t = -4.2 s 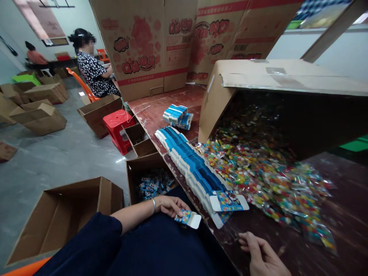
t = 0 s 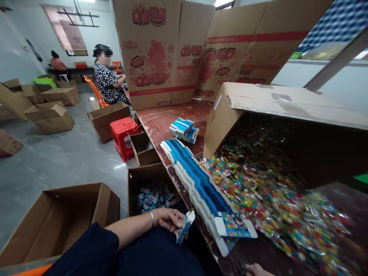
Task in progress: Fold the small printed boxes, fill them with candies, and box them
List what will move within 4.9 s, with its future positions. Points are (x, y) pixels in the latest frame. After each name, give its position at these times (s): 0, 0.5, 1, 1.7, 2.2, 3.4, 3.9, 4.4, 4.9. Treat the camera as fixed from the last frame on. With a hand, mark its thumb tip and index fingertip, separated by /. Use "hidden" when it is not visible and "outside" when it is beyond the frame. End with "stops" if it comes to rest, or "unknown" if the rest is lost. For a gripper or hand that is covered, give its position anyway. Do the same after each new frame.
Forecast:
small blue printed box: (184, 228) (184, 227) (181, 228) (194, 227) (207, 235) (226, 240) (225, 236) (218, 245) (216, 254)
clear packet of colorful candies: hidden hidden outside outside (336, 267) outside hidden hidden hidden
left hand: (178, 227)/(185, 226) (179, 226)/(184, 226) (176, 226)/(184, 225) (192, 226)/(195, 222) (204, 237)/(205, 232) (217, 242)/(219, 235) (217, 244)/(220, 234) (220, 252)/(220, 230) (223, 263)/(221, 237)

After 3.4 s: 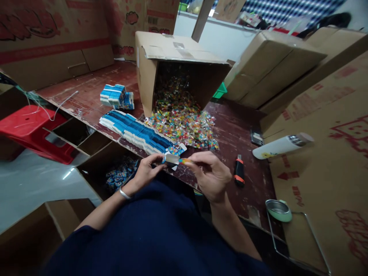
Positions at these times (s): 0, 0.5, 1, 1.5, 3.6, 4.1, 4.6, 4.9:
small blue printed box: (171, 159) (169, 158) (167, 166) (167, 171) (172, 180) (166, 175) (163, 174) (161, 167)
left hand: (167, 164)/(167, 160) (167, 166)/(167, 159) (168, 168)/(166, 157) (169, 171)/(168, 160) (174, 188)/(173, 169) (167, 180)/(167, 164) (166, 174)/(161, 161) (165, 170)/(161, 159)
right hand: (186, 162)/(190, 161) (174, 151)/(175, 154) (170, 160)/(171, 157) (171, 162)/(172, 162) (176, 167)/(177, 168) unknown

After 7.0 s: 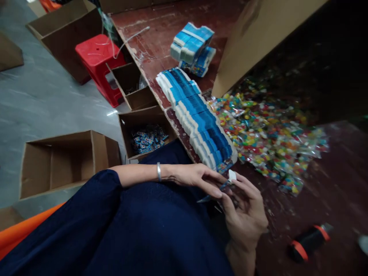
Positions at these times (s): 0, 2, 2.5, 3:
small blue printed box: (217, 192) (219, 176) (218, 174) (212, 180)
left hand: (222, 198)/(235, 190) (225, 194)/(223, 168) (219, 191)/(216, 161) (208, 187)/(221, 170)

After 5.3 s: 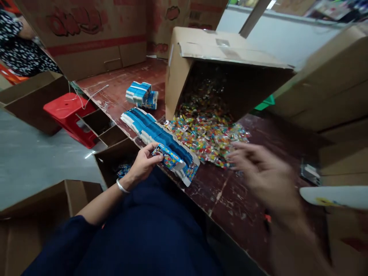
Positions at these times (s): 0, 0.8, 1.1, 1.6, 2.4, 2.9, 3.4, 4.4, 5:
small blue printed box: (168, 159) (185, 194) (183, 191) (188, 188) (185, 185) (185, 187) (181, 190) hidden hidden
clear packet of colorful candies: hidden (247, 168) (244, 169) (202, 180) hidden hidden hidden hidden hidden
left hand: (167, 156)/(164, 148) (184, 198)/(183, 192) (183, 193)/(179, 188) (188, 193)/(187, 182) (185, 186)/(184, 170) (185, 187)/(184, 174) (186, 189)/(180, 175) (145, 168)/(150, 154) (188, 174)/(188, 182)
right hand: (218, 161)/(218, 148) (251, 164)/(250, 168) (246, 167)/(253, 170) (205, 177)/(210, 178) (190, 180)/(191, 175) (192, 178)/(187, 179) (186, 180)/(187, 184) (187, 183)/(195, 170) (198, 197)/(193, 196)

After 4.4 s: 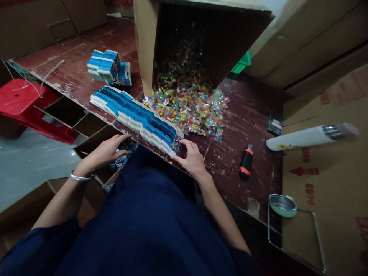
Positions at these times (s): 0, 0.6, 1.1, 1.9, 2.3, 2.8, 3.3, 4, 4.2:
small blue printed box: (177, 146) (173, 149) (167, 165) (169, 159) (165, 162) (167, 163) (153, 175) (177, 160) (176, 158)
left hand: (129, 151)/(131, 136) (169, 146)/(172, 154) (169, 173)/(177, 164) (169, 161)/(168, 148) (167, 160)/(161, 148) (167, 163)/(168, 149) (150, 176)/(158, 164) (177, 167)/(176, 157) (174, 165)/(172, 151)
right hand: (173, 155)/(179, 142) (182, 165)/(177, 164) (167, 168)/(172, 163) (173, 152)/(174, 148) (170, 152)/(174, 154) (172, 150)/(174, 156) (219, 133)/(226, 129) (183, 149)/(186, 151) (179, 151)/(179, 153)

